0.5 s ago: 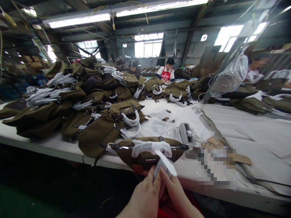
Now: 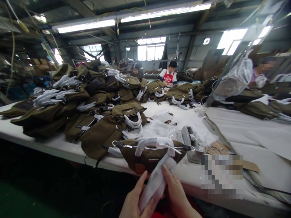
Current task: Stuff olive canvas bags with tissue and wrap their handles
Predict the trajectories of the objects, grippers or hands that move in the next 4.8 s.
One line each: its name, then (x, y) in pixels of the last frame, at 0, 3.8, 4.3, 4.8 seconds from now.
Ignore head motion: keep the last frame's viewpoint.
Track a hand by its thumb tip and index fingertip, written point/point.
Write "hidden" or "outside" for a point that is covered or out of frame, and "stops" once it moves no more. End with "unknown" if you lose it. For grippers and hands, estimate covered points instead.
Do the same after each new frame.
white tissue wrap: (156, 183) hidden hidden (163, 178)
right hand: (162, 166)/(160, 179) (205, 153)/(203, 157) (192, 167)/(193, 174) (159, 194)/(164, 206)

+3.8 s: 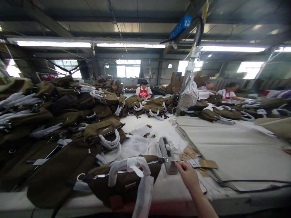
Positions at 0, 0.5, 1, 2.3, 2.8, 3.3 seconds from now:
white tissue wrap: hidden hidden (136, 208) (139, 207) (145, 202) hidden
right hand: (175, 163)/(176, 167) (166, 181)/(168, 189) outside unknown

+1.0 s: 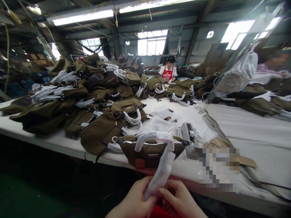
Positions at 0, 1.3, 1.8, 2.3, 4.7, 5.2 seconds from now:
olive canvas bag: (101, 134) (101, 134) (101, 134) (101, 134) (95, 136) (65, 143)
white tissue wrap: (161, 174) (163, 174) (169, 172) hidden hidden hidden
left hand: (156, 198)/(161, 185) (145, 178)/(148, 179) (125, 150)/(127, 149) (134, 143)/(137, 141) (127, 153)/(125, 145) (88, 121)/(89, 131)

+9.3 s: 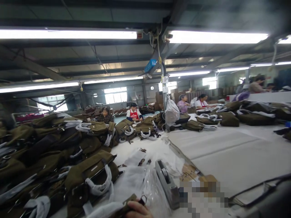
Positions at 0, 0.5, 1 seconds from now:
olive canvas bag: hidden (114, 215) outside

